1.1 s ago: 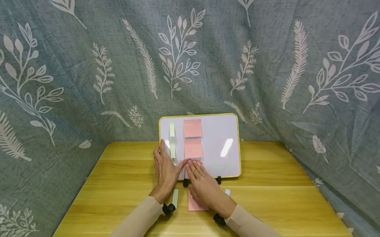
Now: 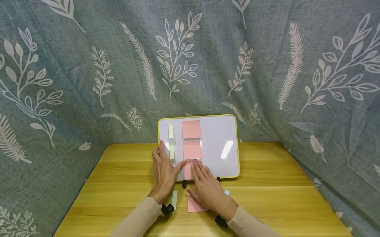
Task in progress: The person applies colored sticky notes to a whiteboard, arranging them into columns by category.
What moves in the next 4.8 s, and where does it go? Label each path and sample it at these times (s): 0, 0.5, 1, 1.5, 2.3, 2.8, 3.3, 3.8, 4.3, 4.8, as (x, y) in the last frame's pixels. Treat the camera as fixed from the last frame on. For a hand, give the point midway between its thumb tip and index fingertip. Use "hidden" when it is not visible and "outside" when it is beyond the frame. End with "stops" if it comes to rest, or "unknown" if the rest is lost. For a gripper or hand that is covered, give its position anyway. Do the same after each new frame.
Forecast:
left hand: (178, 150) (179, 150) (179, 149) (177, 150) (185, 158) (204, 174) (218, 192) (223, 200) (226, 202) (227, 202)
right hand: (194, 175) (199, 175) (202, 175) (206, 175) (219, 177) (225, 187) (227, 194) (227, 199) stops

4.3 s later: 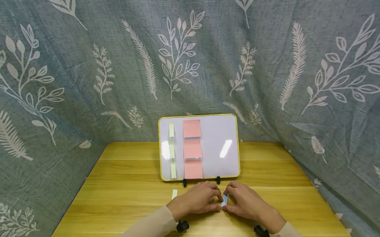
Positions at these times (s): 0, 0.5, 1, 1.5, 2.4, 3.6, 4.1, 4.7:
left hand: (225, 202) (226, 202) (226, 201) (226, 200) (227, 199) (231, 200) stops
right hand: (226, 199) (227, 197) (229, 198) (229, 200) (229, 201) (232, 198) (233, 193) (233, 186)

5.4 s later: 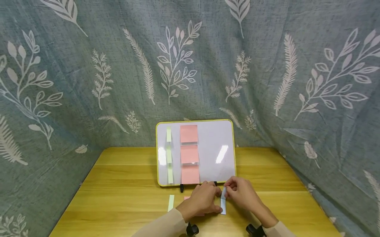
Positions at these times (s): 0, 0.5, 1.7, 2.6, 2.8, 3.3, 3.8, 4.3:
narrow blue sticky note: (224, 194) (225, 190) (231, 171) (228, 151) (226, 148) (221, 140) (215, 134) (211, 130)
left hand: (225, 201) (225, 199) (226, 200) (225, 192) (223, 181) (214, 149) (206, 128) (208, 123)
right hand: (228, 186) (230, 181) (237, 164) (234, 155) (232, 152) (227, 144) (220, 138) (216, 134)

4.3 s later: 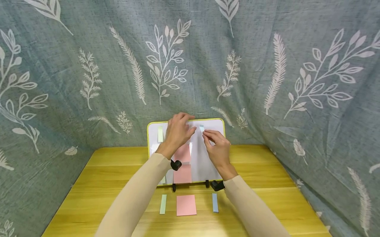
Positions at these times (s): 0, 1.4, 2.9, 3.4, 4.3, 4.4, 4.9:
left hand: (200, 122) (202, 123) (201, 120) (200, 132) (201, 172) (202, 175) (206, 187)
right hand: (208, 133) (205, 132) (205, 137) (207, 146) (217, 174) (218, 177) (216, 188)

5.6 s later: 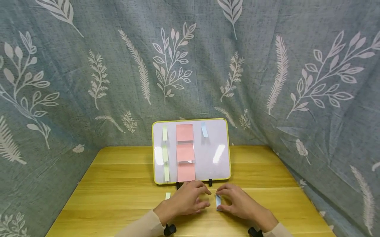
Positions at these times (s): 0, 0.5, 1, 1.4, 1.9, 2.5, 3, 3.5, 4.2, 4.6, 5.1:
narrow blue sticky note: (218, 201) (218, 201) (218, 201) (218, 200) (218, 199) (218, 195) (218, 193) (219, 188) (224, 166) (219, 154) (218, 149)
left hand: (214, 195) (215, 201) (217, 203) (219, 198) (221, 198) (221, 197) (221, 198) (221, 197) (221, 196) (221, 198) (222, 195)
right hand: (220, 197) (219, 200) (221, 199) (222, 198) (222, 196) (220, 189) (224, 187) (224, 181) (228, 165) (225, 157) (224, 154)

